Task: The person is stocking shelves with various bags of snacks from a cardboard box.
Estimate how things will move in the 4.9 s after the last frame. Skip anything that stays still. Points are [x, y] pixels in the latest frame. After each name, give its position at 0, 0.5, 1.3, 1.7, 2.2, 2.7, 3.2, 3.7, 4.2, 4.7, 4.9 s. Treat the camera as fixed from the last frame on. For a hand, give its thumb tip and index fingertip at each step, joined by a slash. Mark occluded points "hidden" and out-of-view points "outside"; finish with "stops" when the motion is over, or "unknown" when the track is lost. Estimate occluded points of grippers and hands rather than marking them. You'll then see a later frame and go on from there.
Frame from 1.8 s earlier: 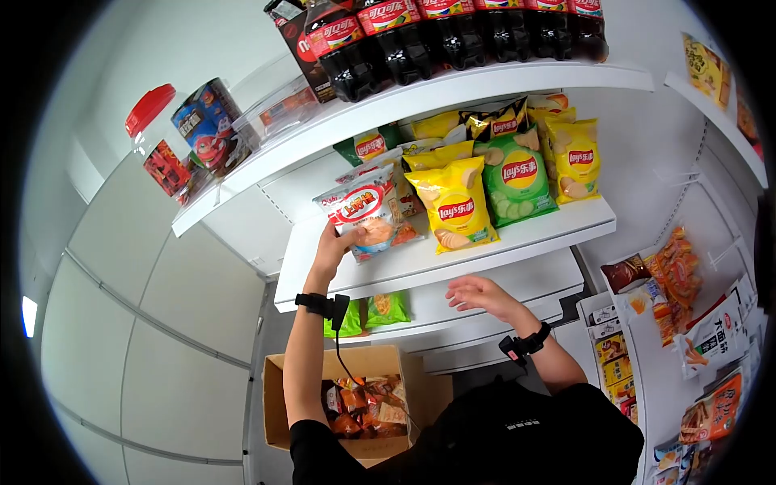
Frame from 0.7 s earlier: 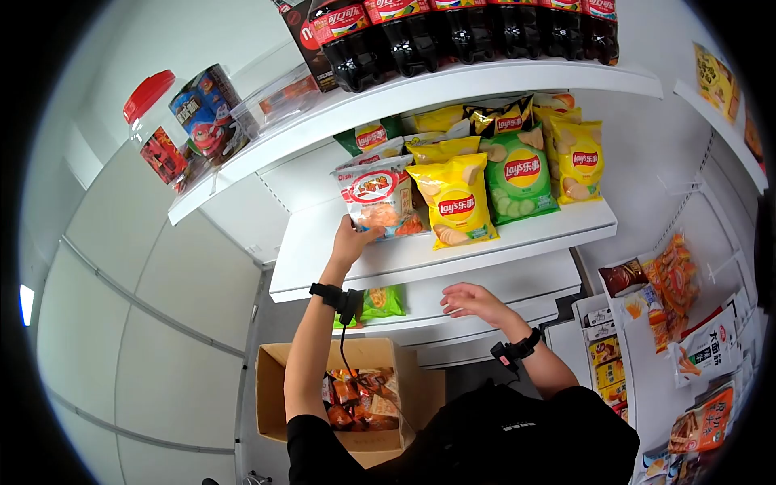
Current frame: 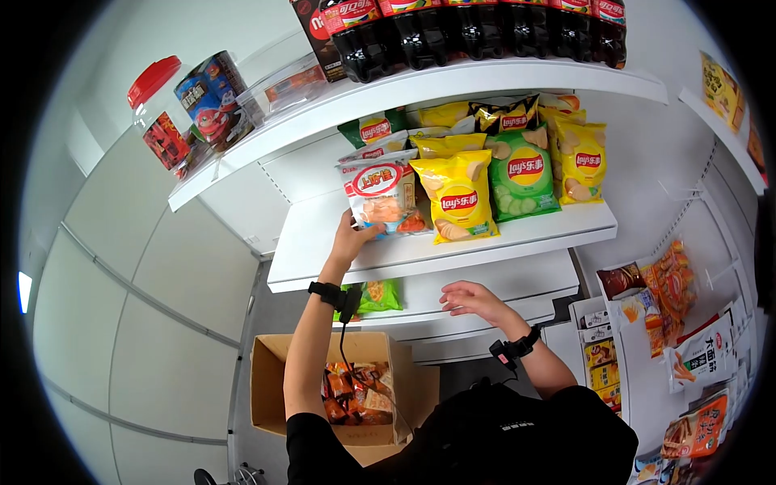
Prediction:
left hand: [382, 227]/[364, 211] [383, 231]/[363, 226] [388, 229]/[372, 216] [392, 235]/[379, 222] [356, 253]/[334, 241] [274, 343]/[271, 332] [278, 418]/[283, 418] [287, 429]/[292, 428] [280, 429]/[287, 427] stops
right hand: [452, 297]/[444, 293] [442, 304]/[434, 300] [450, 297]/[441, 294] [445, 301]/[436, 297] [427, 311]/[420, 308] [366, 352]/[364, 350] [352, 378]/[355, 378] [371, 374]/[376, 376] [345, 367]/[355, 369] [326, 373]/[336, 374] [330, 377]/[340, 377]

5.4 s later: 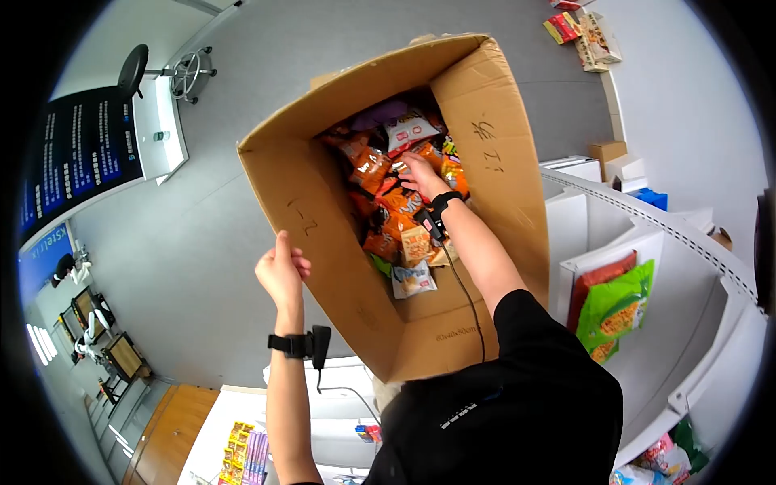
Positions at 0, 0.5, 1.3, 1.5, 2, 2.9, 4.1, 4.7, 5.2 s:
white snack bag with red trim and colorful lettering: [411, 132] [411, 132] [402, 191] [399, 247] [420, 343] [420, 445] outside outside outside
left hand: [282, 231]/[297, 256] [284, 228]/[298, 254] [282, 239]/[298, 259] [280, 244]/[298, 260] [326, 275]/[323, 257] [403, 461]/[410, 441] outside outside outside
right hand: [402, 157]/[402, 155] [402, 149]/[396, 147] [400, 205]/[392, 203] [399, 246]/[391, 243] [448, 380]/[421, 353] outside outside outside outside

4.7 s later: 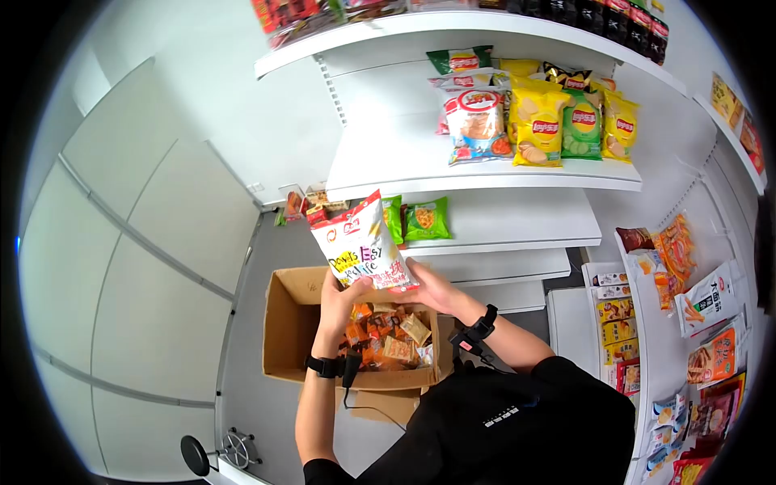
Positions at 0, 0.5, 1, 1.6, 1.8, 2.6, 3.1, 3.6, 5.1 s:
white snack bag with red trim and colorful lettering: [361, 246] [407, 125] [400, 93] [406, 94] [402, 97] [408, 98] stops
left hand: [368, 279]/[357, 261] [406, 157]/[396, 143] [398, 119]/[395, 108] [406, 111]/[405, 106] [401, 117]/[389, 119] [325, 189]/[318, 188] [315, 348]/[317, 353] [319, 372]/[325, 371] [316, 371]/[323, 372]
right hand: [409, 260]/[390, 262] [503, 173]/[484, 170] [503, 161]/[486, 160] [506, 162]/[488, 162] [503, 164]/[487, 164] [491, 187]/[475, 191] [430, 290]/[435, 289] [426, 314]/[431, 315] [363, 316]/[370, 317]

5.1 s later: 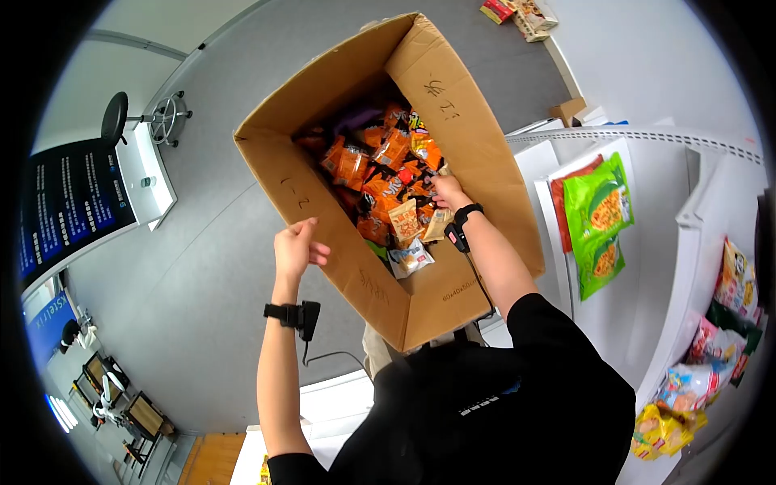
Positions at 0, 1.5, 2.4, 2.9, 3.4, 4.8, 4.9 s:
orange potato-stick snack bag: [423, 143] [409, 188] [458, 357] [546, 405] [621, 411] [744, 300] [743, 299]
left hand: [311, 221]/[318, 222] [312, 229]/[320, 229] [424, 392]/[438, 347] [499, 429]/[518, 396] [580, 437]/[595, 412] [735, 321]/[744, 299] [734, 321]/[744, 295]
right hand: [431, 178]/[433, 183] [435, 226]/[425, 215] [488, 383]/[474, 352] [509, 425]/[532, 385] [578, 435]/[608, 398] [607, 380]/[611, 361] [608, 380]/[612, 360]

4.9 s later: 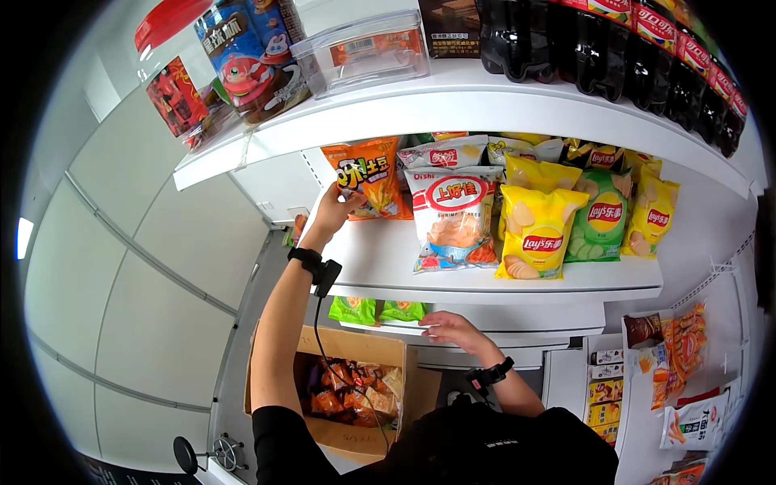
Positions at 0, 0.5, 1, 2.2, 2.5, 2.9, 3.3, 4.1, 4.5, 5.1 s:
small orange and black snack bag: hidden hidden hidden hidden hidden hidden hidden hidden [364, 376] [337, 378]
left hand: [365, 200]/[355, 188] [360, 212]/[340, 194] [316, 250]/[304, 239] [291, 425]/[298, 425] stops
right hand: [433, 329]/[424, 321] [433, 329]/[426, 322] [406, 346]/[399, 338] [379, 393]/[390, 385] [373, 391]/[389, 383] [361, 377]/[371, 378] [348, 374]/[356, 377] [356, 377]/[358, 368] [355, 374]/[359, 372] [330, 372]/[333, 373]

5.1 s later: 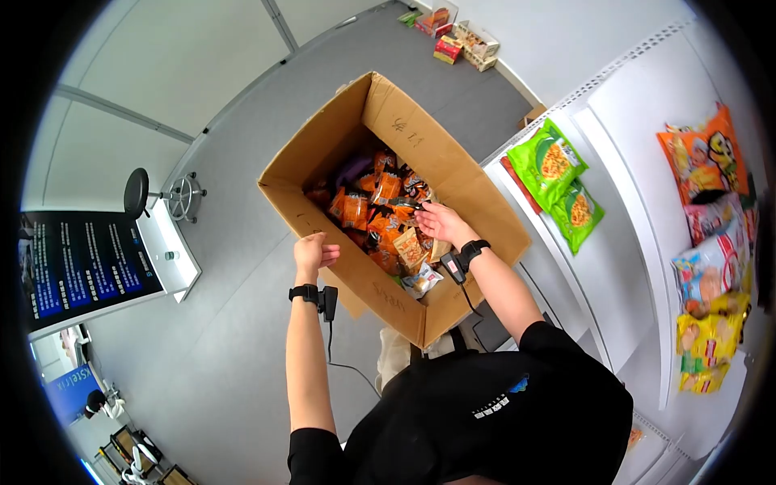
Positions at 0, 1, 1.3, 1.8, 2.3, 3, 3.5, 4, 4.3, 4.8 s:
small orange and black snack bag: [426, 216] [490, 310] [532, 333] [590, 336] [614, 340] [626, 358] [626, 359] [630, 354] stops
left hand: [322, 233]/[327, 234] [463, 340]/[460, 298] [503, 352]/[508, 331] [570, 349]/[564, 344] [590, 350]/[583, 343] [589, 333]/[581, 327] [579, 327]/[571, 321] [558, 323]/[552, 318] [489, 301]/[486, 302] [380, 276]/[381, 276]
right hand: [424, 203]/[424, 205] [536, 325]/[532, 331] [569, 345]/[560, 349] [578, 370]/[570, 361] [604, 364]/[601, 357] [628, 369]/[624, 363] [628, 370]/[626, 366] [617, 378]/[612, 377] [598, 363]/[594, 367] [555, 332]/[552, 337]

